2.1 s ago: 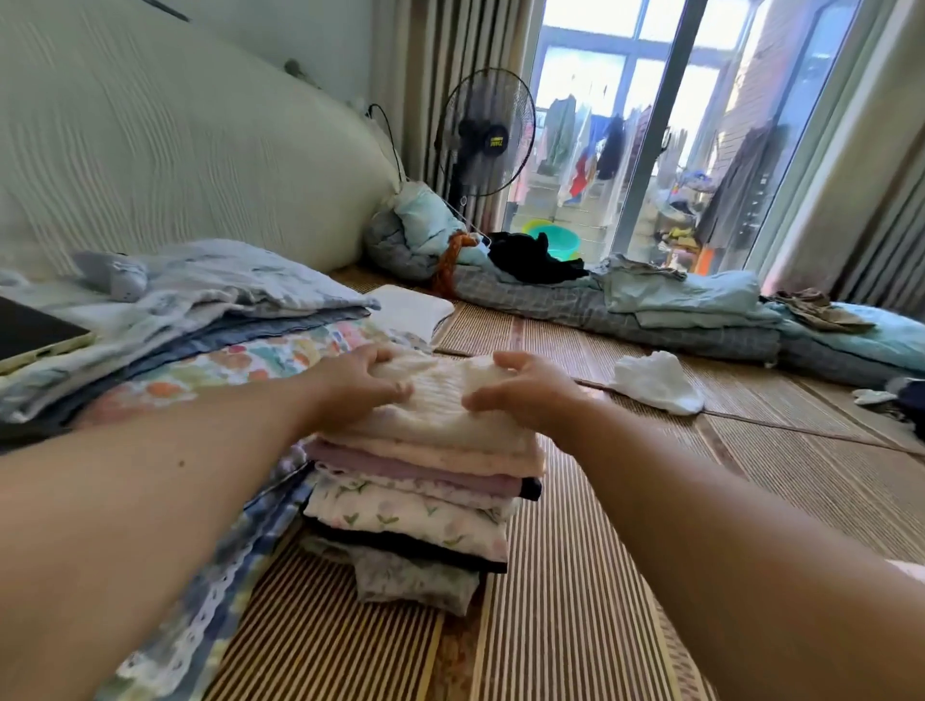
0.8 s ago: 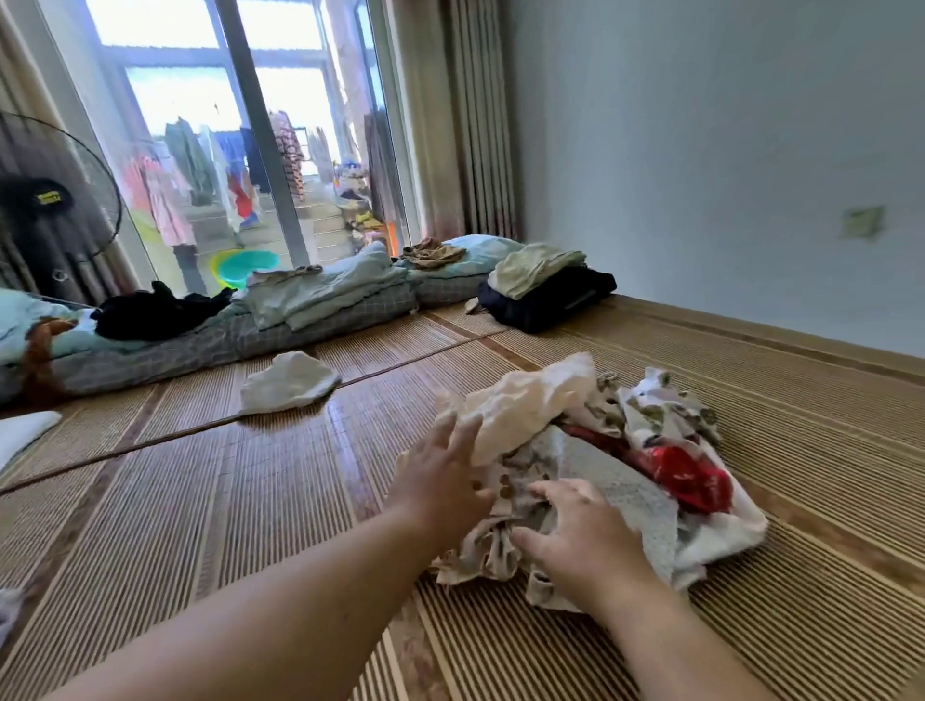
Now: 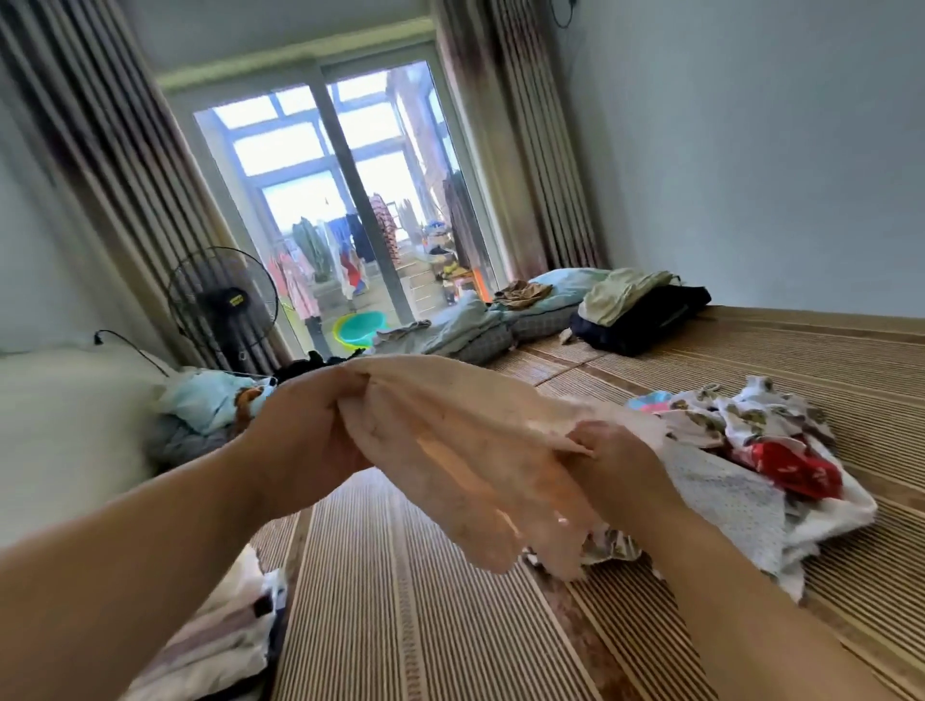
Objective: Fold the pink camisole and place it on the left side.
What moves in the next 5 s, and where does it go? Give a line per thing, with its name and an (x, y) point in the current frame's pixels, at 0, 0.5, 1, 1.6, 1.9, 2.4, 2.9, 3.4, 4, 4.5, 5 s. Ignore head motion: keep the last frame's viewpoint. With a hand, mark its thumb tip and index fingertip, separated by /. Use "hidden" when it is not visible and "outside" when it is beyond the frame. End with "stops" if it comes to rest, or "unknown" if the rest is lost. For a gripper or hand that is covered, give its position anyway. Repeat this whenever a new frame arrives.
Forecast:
pink camisole: (477, 448) (421, 677) outside outside outside outside outside outside outside (376, 691) outside
left hand: (368, 387)/(410, 374) (241, 484)/(251, 491) outside outside (215, 638)/(212, 689) (76, 582)/(113, 581) outside outside outside outside outside
right hand: (555, 438)/(549, 460) (476, 491)/(479, 506) (510, 607)/(512, 582) outside (390, 672)/(387, 695) outside outside outside (34, 278)/(5, 325) (158, 232)/(143, 248) (185, 617)/(224, 396)

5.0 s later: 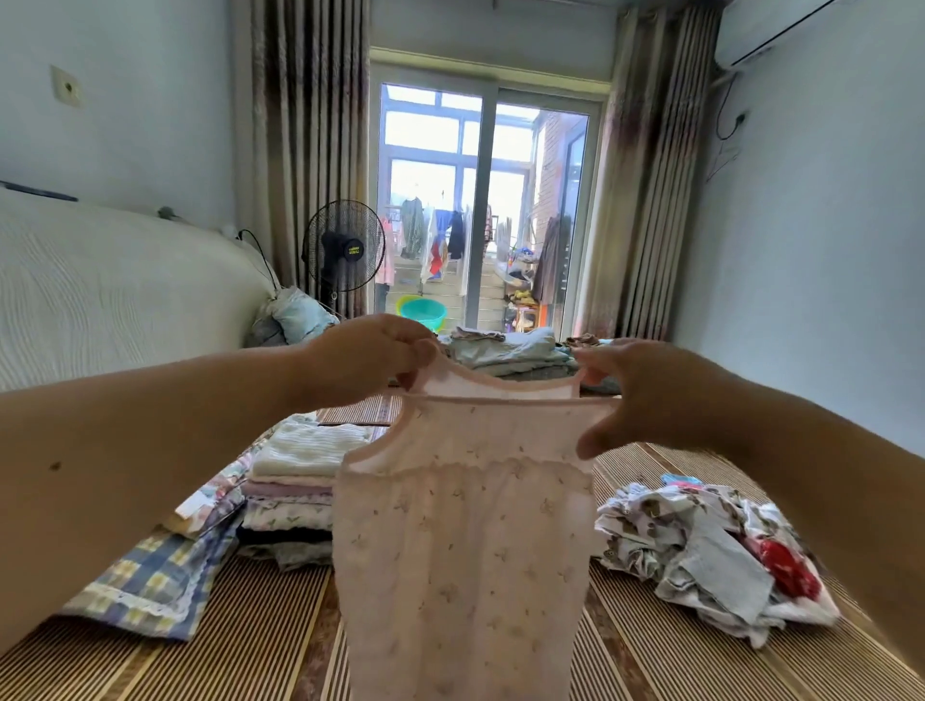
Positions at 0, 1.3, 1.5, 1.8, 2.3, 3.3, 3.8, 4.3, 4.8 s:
pink camisole: (465, 564) (497, 597) (503, 599) (521, 553) (540, 568) (482, 627) (470, 625) (454, 621) (463, 670)
left hand: (434, 346)/(437, 370) (453, 447)/(456, 440) (442, 459)/(427, 459) (466, 370)/(490, 369) (477, 388)/(475, 387) (410, 685)/(394, 680) (392, 625)/(391, 628) (379, 631)/(396, 590) outside/(442, 687)
right hand: (571, 450)/(570, 368) (617, 449)/(609, 457) (607, 456)/(608, 458) (627, 386)/(623, 394) (597, 384)/(592, 385) outside (540, 565)/(535, 567) (497, 631)/(514, 612) (480, 629)/(463, 607)

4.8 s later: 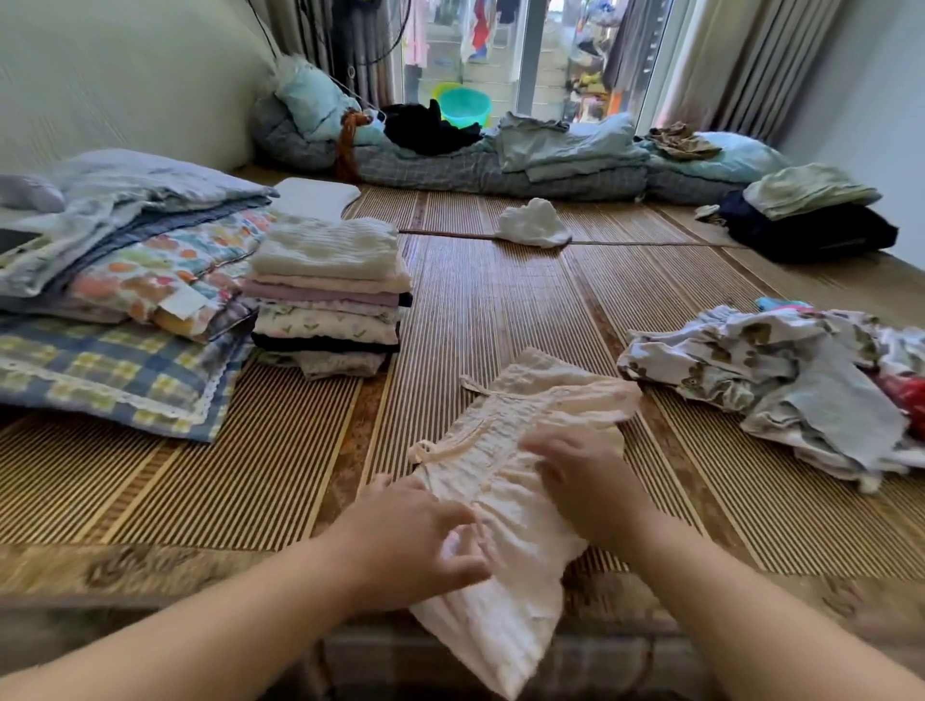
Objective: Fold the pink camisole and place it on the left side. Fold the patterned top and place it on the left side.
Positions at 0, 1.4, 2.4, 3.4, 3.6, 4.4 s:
pink camisole: (513, 499) (546, 498) (534, 509) (482, 385) (459, 373) (447, 335)
left hand: (501, 563)/(487, 512) (530, 492)/(526, 420) (471, 460)/(481, 432) (437, 455)/(436, 406) (408, 432)/(397, 392) (419, 429)/(402, 395)
right hand: (534, 458)/(514, 432) (604, 506)/(627, 452) (605, 450)/(594, 456) (461, 391)/(512, 402) (441, 353)/(478, 356) (439, 328)/(449, 302)

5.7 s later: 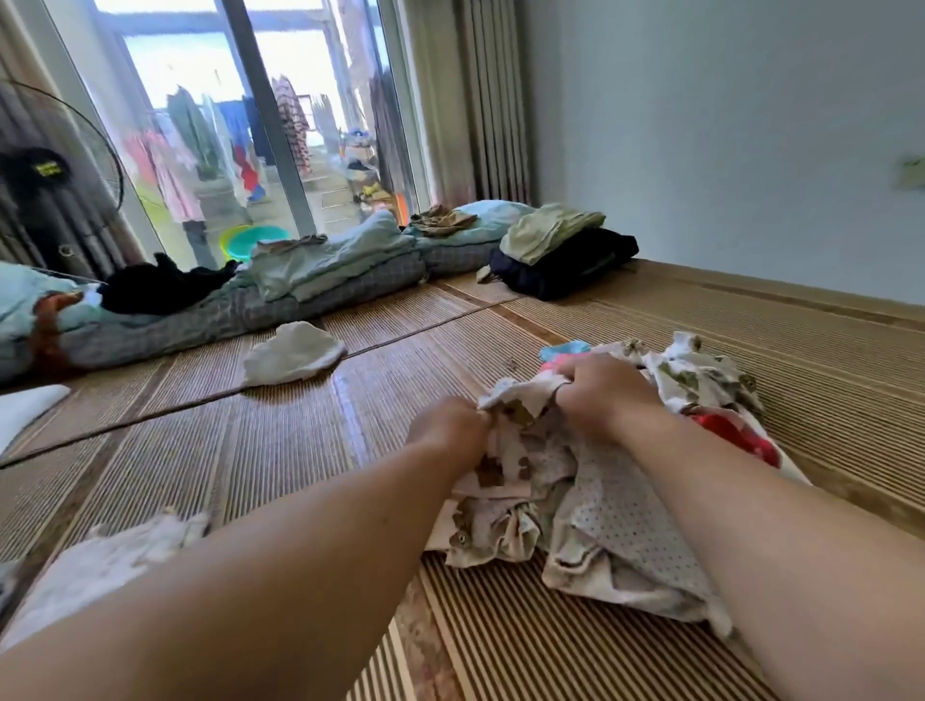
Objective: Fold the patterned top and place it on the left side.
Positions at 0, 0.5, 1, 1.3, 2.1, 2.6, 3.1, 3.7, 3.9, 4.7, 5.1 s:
teddy bear print top: (513, 455) (360, 370) hidden hidden outside outside outside outside outside outside outside
left hand: (488, 409)/(488, 438) (233, 106)/(262, 173) outside unknown
right hand: (567, 390)/(559, 395) (510, 229)/(544, 231) unknown

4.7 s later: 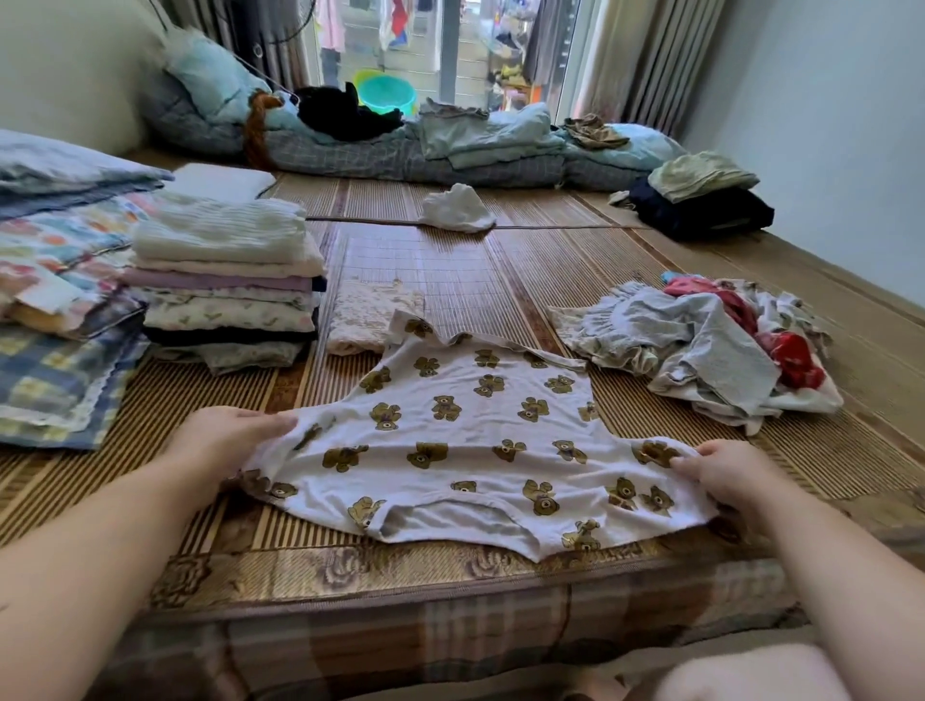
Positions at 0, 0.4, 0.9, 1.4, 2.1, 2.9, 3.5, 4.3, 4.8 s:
teddy bear print top: (465, 441) (463, 439) (469, 436) (467, 432) (476, 457) (490, 481) (489, 438) (511, 478) (528, 485)
left hand: (297, 422)/(279, 423) (222, 404)/(232, 422) (356, 396)/(372, 376) (377, 558)/(414, 471) (374, 555)/(409, 534) (382, 417)/(371, 442) (401, 514)/(435, 448) (468, 592)/(467, 507) (472, 445)/(482, 442)
right hand: (670, 461)/(680, 477) (666, 454)/(669, 467) (624, 425)/(612, 420) (575, 571)/(540, 495) (591, 591)/(562, 554) (634, 434)/(623, 453) (572, 518)/(553, 471) (464, 547)/(438, 532) (581, 466)/(565, 484)

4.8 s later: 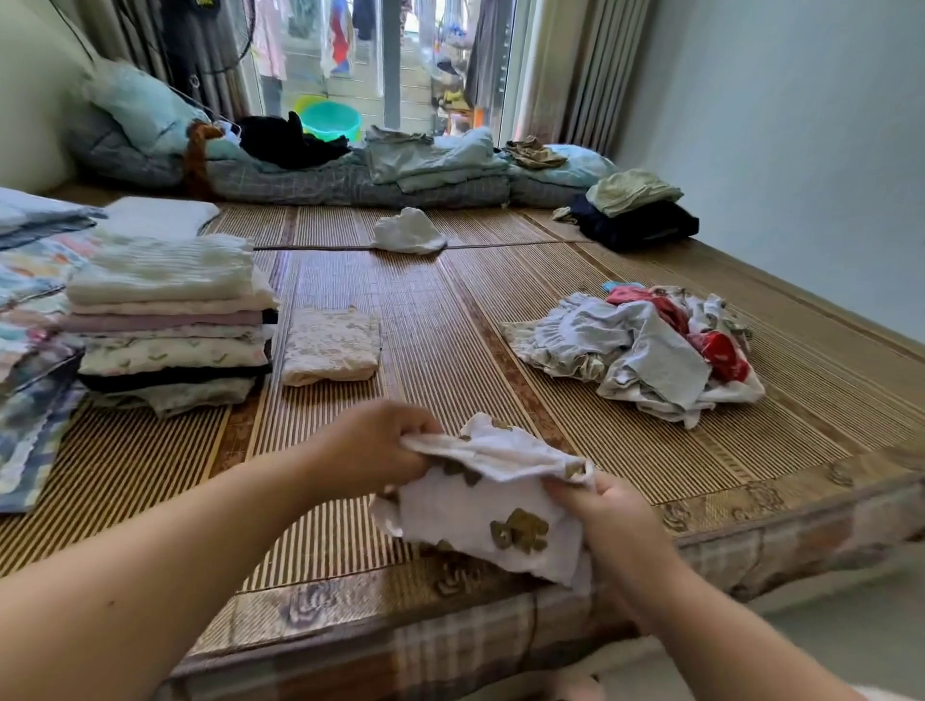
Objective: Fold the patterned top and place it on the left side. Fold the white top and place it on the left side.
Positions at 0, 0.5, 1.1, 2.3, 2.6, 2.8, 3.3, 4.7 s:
teddy bear print top: (488, 499) (514, 494) (515, 487) (387, 323) (343, 324) (347, 333) (381, 332) hidden
left hand: (433, 465)/(442, 461) (491, 468)/(448, 470) (489, 479)/(499, 429) (345, 326)/(357, 268) (307, 322)/(314, 288) (316, 342)/(327, 322) (377, 350)/(370, 317) (679, 335)/(672, 290)
right hand: (536, 476)/(523, 494) (552, 481)/(581, 502) (555, 436)/(532, 414) (420, 311)/(406, 275) (357, 320)/(355, 280) (351, 345)/(358, 319) (393, 349)/(415, 310) (723, 274)/(707, 282)

